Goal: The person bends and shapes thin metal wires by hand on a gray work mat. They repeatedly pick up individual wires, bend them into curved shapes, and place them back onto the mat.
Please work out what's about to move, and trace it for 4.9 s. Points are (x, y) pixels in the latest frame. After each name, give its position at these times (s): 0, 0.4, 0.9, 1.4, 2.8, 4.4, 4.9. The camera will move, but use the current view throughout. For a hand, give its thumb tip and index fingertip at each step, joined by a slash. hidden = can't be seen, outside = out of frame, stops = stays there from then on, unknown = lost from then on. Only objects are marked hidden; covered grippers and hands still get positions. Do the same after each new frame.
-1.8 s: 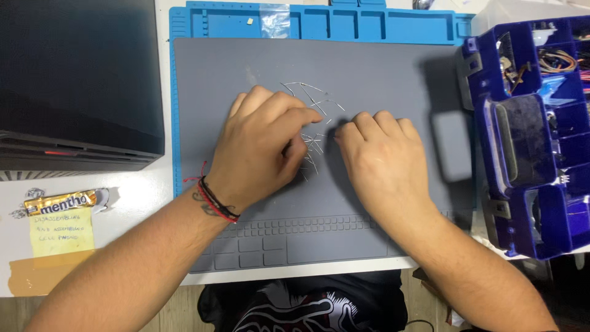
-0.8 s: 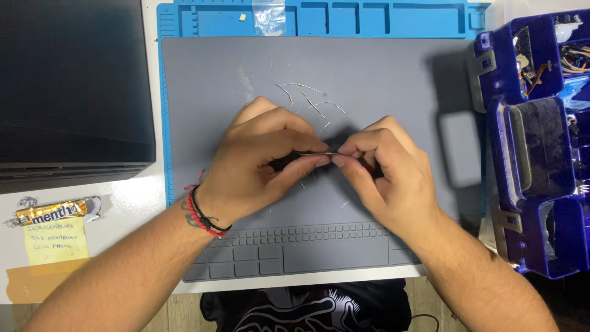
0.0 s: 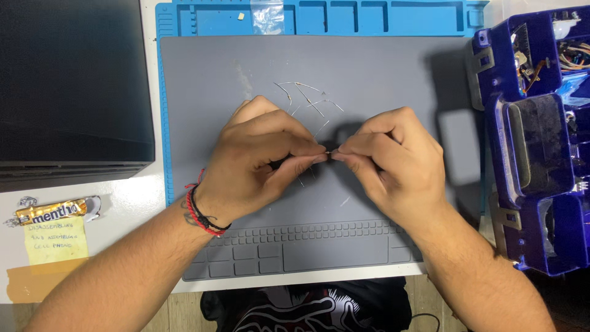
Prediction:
thin wire-lead resistor: (329, 152) (327, 154) (328, 155) (327, 155) (331, 159) outside hidden
left hand: (320, 154)/(323, 158) (318, 154)/(321, 157) (319, 154)/(320, 159) (321, 157)/(321, 157) (321, 160)/(326, 161) (305, 135)/(299, 134) (242, 113)/(284, 134)
right hand: (342, 146)/(346, 150) (331, 152)/(342, 153) (332, 153)/(340, 157) (329, 155)/(337, 156) (336, 153)/(347, 161) outside unknown

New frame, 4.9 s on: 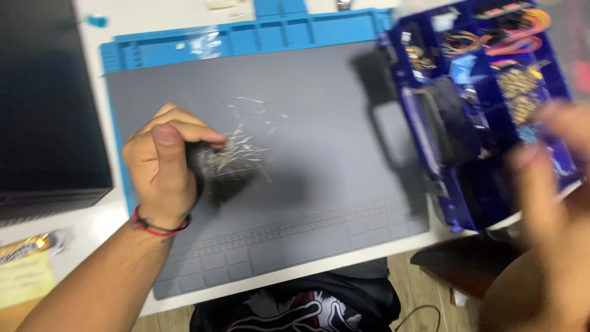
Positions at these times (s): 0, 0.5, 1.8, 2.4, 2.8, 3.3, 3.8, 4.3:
left hand: (168, 127)/(222, 142) (109, 134)/(208, 149) (272, 106)/(262, 116) (265, 125)/(263, 127) (269, 136)/(267, 142) (266, 147)/(265, 148) (261, 138)/(262, 145) (273, 144)/(267, 148)

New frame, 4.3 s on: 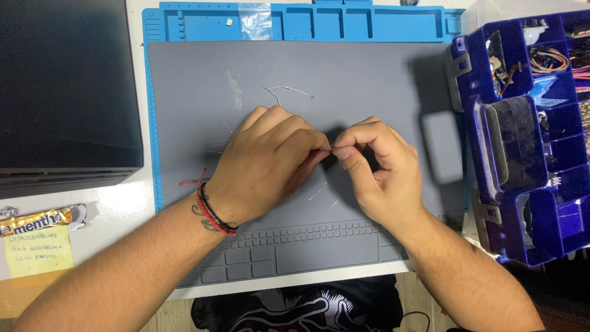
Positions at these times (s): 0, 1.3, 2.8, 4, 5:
thin wire-lead resistor: (332, 149) (330, 151) (332, 155) (350, 131) (327, 154)
left hand: (326, 145)/(319, 149) (320, 145)/(323, 153) (325, 156)/(327, 155) (321, 170)/(326, 169) (327, 160)/(322, 164)
right hand: (342, 144)/(341, 149) (330, 154)/(336, 156) (330, 155)/(336, 156) (350, 136)/(354, 129) (326, 161)/(330, 163)

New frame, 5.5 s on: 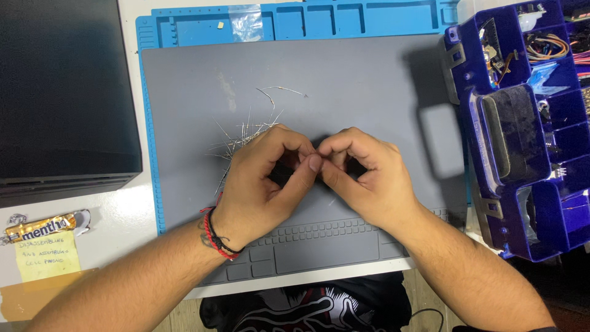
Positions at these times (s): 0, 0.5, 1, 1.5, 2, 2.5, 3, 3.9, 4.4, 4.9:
thin wire-lead resistor: (318, 152) (319, 150) (321, 152) (321, 140) (321, 146) (320, 153) (321, 142) (327, 158) outside hidden
left hand: (314, 158)/(309, 162) (316, 154)/(313, 160) (309, 152)/(308, 164) (292, 133)/(290, 148) (310, 148)/(307, 160) (306, 148)/(303, 162) (299, 137)/(298, 151) (314, 158)/(321, 158) (263, 135)/(285, 140) (250, 111)/(265, 91)
right hand: (319, 161)/(322, 160) (318, 156)/(324, 157) (327, 154)/(330, 160) (341, 137)/(343, 145) (334, 146)/(333, 152) (332, 150)/(333, 158) (340, 139)/(342, 140) (340, 158)/(337, 164) outside unknown

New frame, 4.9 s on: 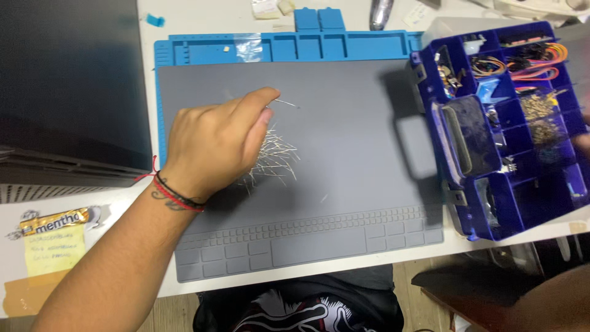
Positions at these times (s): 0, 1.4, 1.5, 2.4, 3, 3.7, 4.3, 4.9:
thin wire-lead resistor: (281, 101) (328, 130) (324, 143) (317, 154) (318, 154) (346, 121) (335, 145) (332, 138)
left hand: (259, 114)/(271, 98) (296, 145)/(290, 130) (311, 156)/(304, 130) (306, 152)/(311, 152) (300, 147)/(309, 148) (278, 117)/(281, 135) (304, 136)/(301, 142) (302, 142)/(311, 146)

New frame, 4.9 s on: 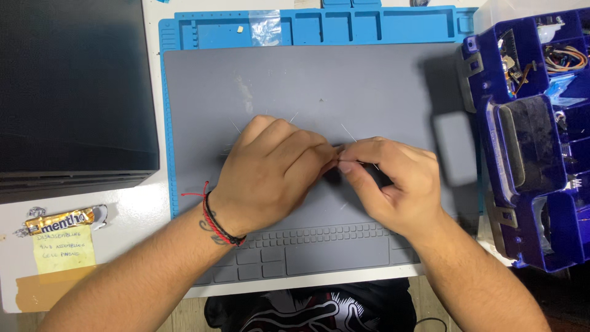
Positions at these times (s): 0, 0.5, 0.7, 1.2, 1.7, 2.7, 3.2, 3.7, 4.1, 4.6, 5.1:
thin wire-lead resistor: (355, 140) (353, 140) (357, 138) (357, 137) hidden hidden hidden (359, 136) (361, 139) (373, 137) (376, 132)
left hand: (321, 151)/(331, 155) (319, 150)/(328, 157) (322, 147)/(324, 155) (329, 152)/(332, 148) (312, 149)/(323, 159) (328, 160)/(337, 158) (330, 160)/(333, 159) (329, 159)/(332, 155) (324, 156)/(330, 158) (327, 158)/(329, 164) (331, 162)/(332, 168)
right hand: (346, 158)/(348, 160) (348, 158)/(346, 162) (354, 156)/(350, 162) (357, 150)/(353, 153) (352, 156)/(350, 161) (323, 171)/(341, 159) (336, 163)/(343, 163) (342, 152)/(349, 153) (345, 152)/(345, 157) (365, 144)/(357, 155) (348, 156)/(363, 151)

